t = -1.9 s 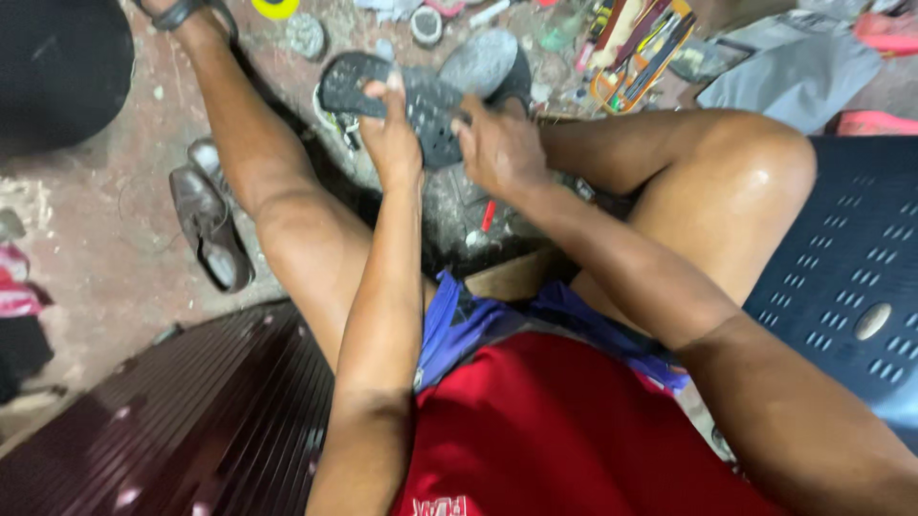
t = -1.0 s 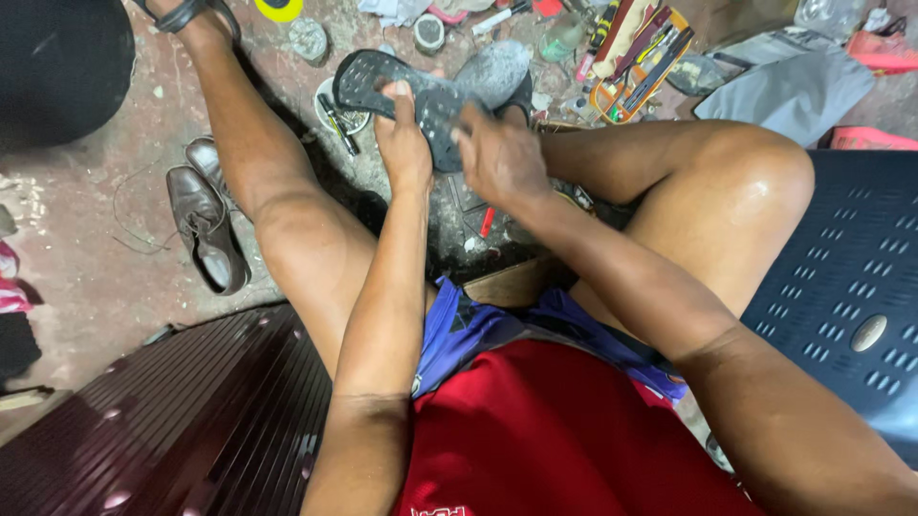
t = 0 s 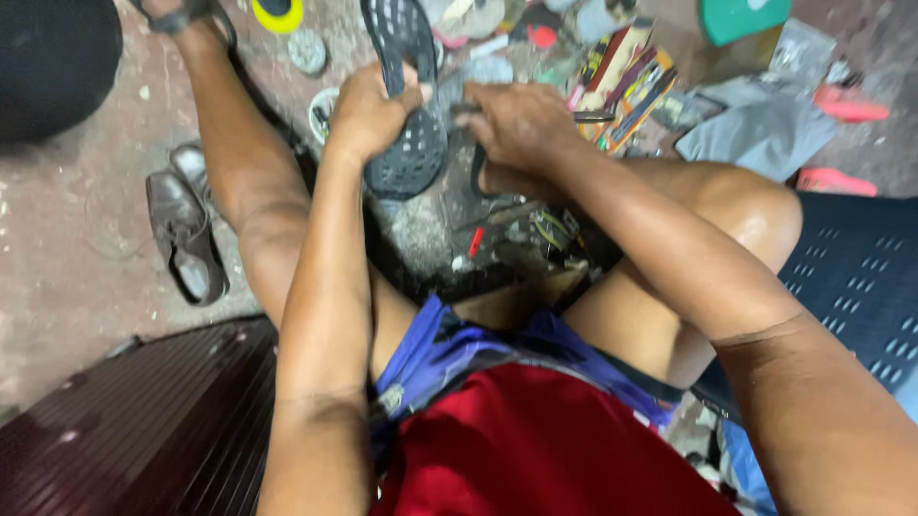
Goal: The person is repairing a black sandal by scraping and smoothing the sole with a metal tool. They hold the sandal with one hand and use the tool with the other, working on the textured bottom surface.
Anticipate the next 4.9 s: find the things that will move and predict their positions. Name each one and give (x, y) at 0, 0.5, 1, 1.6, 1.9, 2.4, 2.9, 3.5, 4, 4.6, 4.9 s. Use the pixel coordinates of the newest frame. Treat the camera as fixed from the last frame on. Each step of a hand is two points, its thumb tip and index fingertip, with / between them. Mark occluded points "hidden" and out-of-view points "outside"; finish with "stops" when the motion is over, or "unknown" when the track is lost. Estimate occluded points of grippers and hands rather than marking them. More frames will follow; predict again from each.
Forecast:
black perforated sandal: (407, 97) (415, 93) (421, 100) (427, 107) (426, 104) (426, 101) (421, 103) (420, 100) (413, 96) (429, 124) (433, 126)
metal scissors: (538, 113) (532, 109) (532, 98) (535, 95) (533, 91) (535, 107) (539, 117) (533, 108) (536, 111) (516, 121) (523, 118)
left hand: (426, 84)/(412, 84) (428, 76)/(411, 74) (435, 83)/(415, 87) (438, 86)/(423, 83) (439, 80)/(425, 77) (439, 81)/(424, 74) (432, 73)/(414, 69) (434, 83)/(425, 70) (410, 61)/(408, 59) (341, 65)/(330, 60) (439, 87)/(407, 85)

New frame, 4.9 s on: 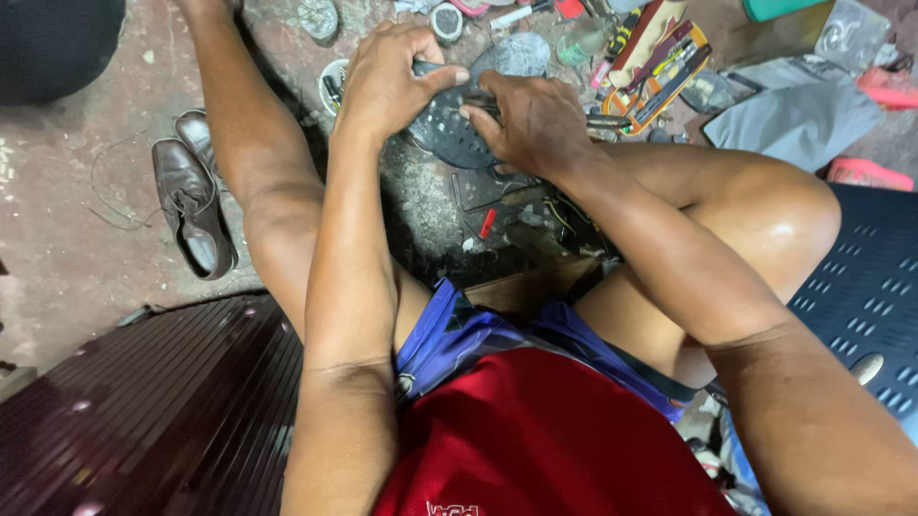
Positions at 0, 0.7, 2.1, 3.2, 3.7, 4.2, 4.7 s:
black perforated sandal: (452, 118) (463, 80) (423, 81) (457, 78) stops
metal scissors: (545, 113) (534, 128) (550, 103) (543, 140) (541, 142) (531, 127) (534, 131)
left hand: (460, 77)/(427, 74) (456, 51)/(441, 47) (421, 91)/(397, 72) (446, 68)/(418, 71) (446, 66)/(418, 71) (441, 64)/(411, 68) (437, 62)/(411, 69)
right hand: (466, 114)/(487, 92) (465, 112)/(485, 95) (494, 102)/(513, 82) (485, 118)/(496, 108) (484, 116)/(497, 96) (480, 119)/(496, 102) (476, 126)/(487, 115)

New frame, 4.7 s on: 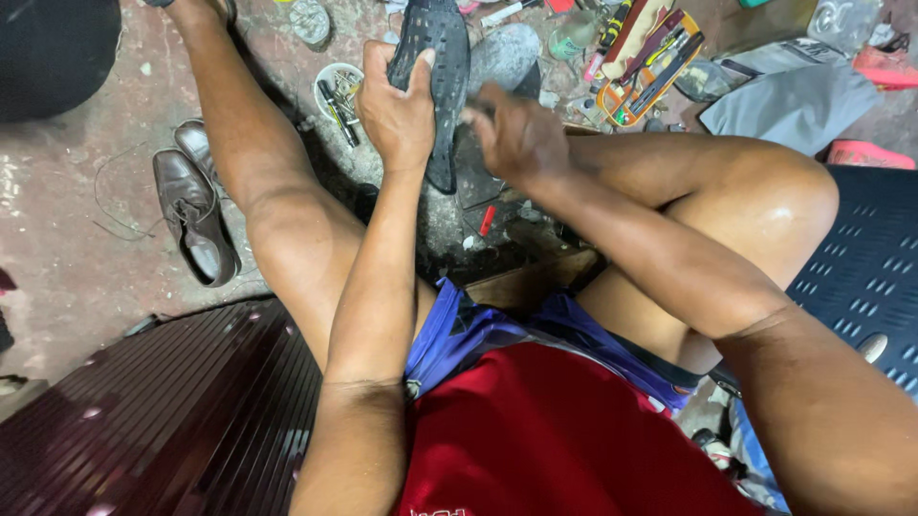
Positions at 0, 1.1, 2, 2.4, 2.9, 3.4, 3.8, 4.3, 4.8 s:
black perforated sandal: (440, 77) (435, 95) (435, 92) (438, 95) (437, 96) (436, 91) (445, 99) (452, 122) (454, 112)
metal scissors: (525, 122) (530, 144) (536, 138) (539, 138) (539, 134) (536, 136) (542, 127) (553, 117) (548, 124)
left hand: (424, 56)/(397, 64) (423, 61)/(398, 71) (422, 58)/(394, 72) (427, 62)/(407, 69) (427, 63)/(406, 72) (429, 60)/(401, 78) (439, 64)/(410, 75) (437, 76)/(425, 83) (456, 61)/(441, 68)
right hand: (466, 119)/(477, 108) (476, 122)/(483, 104) (469, 130)/(480, 110) (473, 118)/(485, 98) (471, 124)/(483, 106) (471, 131)/(482, 110) (477, 114)/(491, 98) (490, 95)/(506, 81) (481, 107)/(496, 72)

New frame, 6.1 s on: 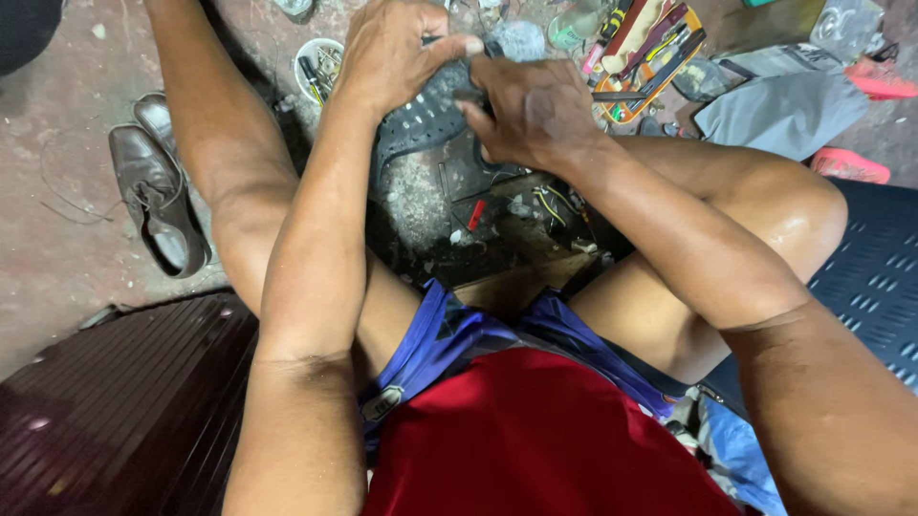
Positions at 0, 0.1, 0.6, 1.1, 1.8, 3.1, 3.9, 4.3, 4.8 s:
black perforated sandal: (430, 109) (430, 109) (434, 98) (436, 104) (437, 91) (444, 104) (448, 95) (441, 106) (442, 108)
metal scissors: (551, 97) (547, 99) (543, 112) (537, 121) (542, 125) (547, 127) (550, 127) (543, 124) (539, 129)
left hand: (474, 48)/(426, 53) (478, 48)/(433, 48) (473, 45)/(427, 36) (480, 59)/(455, 46) (485, 59)/(444, 45) (488, 58)/(456, 41) (490, 55)/(442, 44) (482, 57)/(450, 42) (480, 46)/(438, 58)

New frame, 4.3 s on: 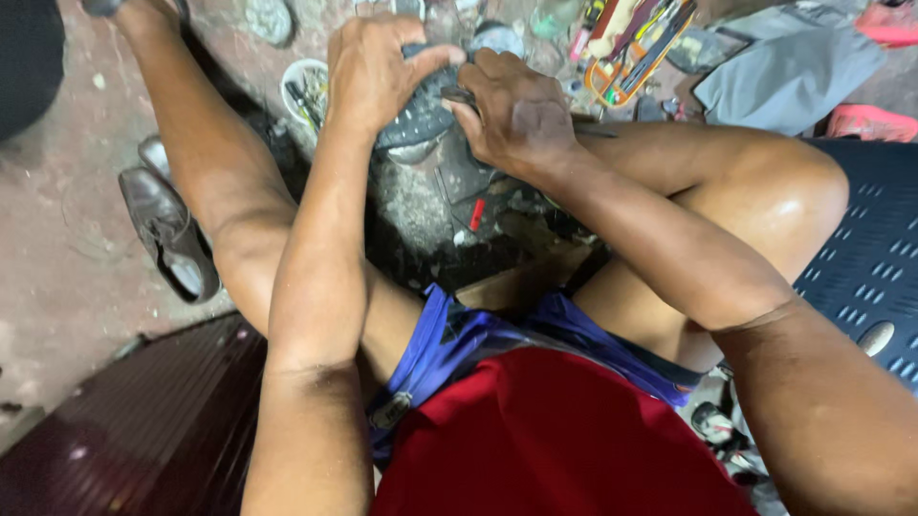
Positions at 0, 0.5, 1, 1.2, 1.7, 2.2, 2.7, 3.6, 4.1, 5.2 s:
metal scissors: (528, 116) (524, 122) (524, 118) (521, 121) (544, 104) (521, 122) (530, 118) (525, 110) (541, 110) (530, 96)
left hand: (461, 53)/(428, 40) (458, 42)/(417, 58) (452, 33)/(415, 52) (453, 37)/(409, 61) (457, 48)/(423, 50) (458, 40)/(425, 40) (455, 39)/(420, 48) (455, 52)/(421, 47) (460, 46)/(430, 43) (463, 49)/(426, 44)
right hand: (452, 117)/(468, 83) (446, 113)/(468, 78) (443, 110)/(462, 76) (444, 119)/(459, 89) (462, 95)/(487, 66) (451, 106)/(474, 67) (454, 108)/(476, 78) (453, 103)/(475, 69) (463, 116)/(474, 82) (465, 112)/(484, 87)

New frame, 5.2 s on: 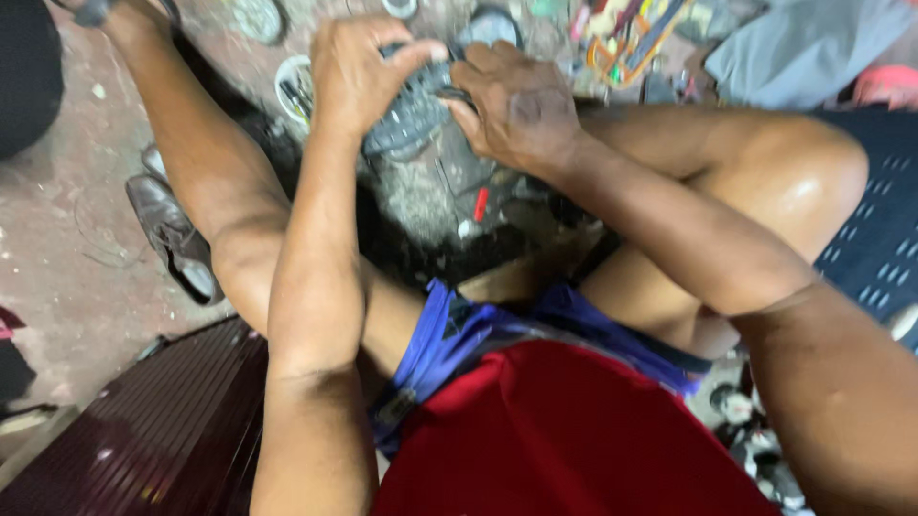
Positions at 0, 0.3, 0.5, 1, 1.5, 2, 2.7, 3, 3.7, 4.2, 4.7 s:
black perforated sandal: (412, 106) (412, 104) (415, 108) (412, 109) (411, 115) (413, 114) (393, 124) (363, 163) (358, 246) (336, 230) (384, 180)
metal scissors: (516, 99) (518, 99) (529, 103) (539, 109) (532, 112) (522, 138) (519, 129) (454, 176) (409, 192) (404, 179) (430, 119)
left hand: (446, 56)/(411, 52) (444, 54)/(410, 53) (445, 55)/(407, 50) (427, 54)/(405, 53) (436, 61)/(405, 48) (439, 55)/(404, 51) (353, 94)/(351, 110) (292, 136)/(316, 150) (284, 352)/(314, 319) outside (296, 200)/(260, 166)
right hand: (452, 118)/(468, 93) (452, 124)/(464, 92) (457, 114)/(467, 83) (464, 98)/(484, 72) (455, 115)/(467, 94) (446, 117)/(464, 90) (482, 70)/(486, 84) (399, 138)/(406, 132) (350, 213)/(377, 188) (356, 204)/(388, 177) (406, 169)/(431, 149)

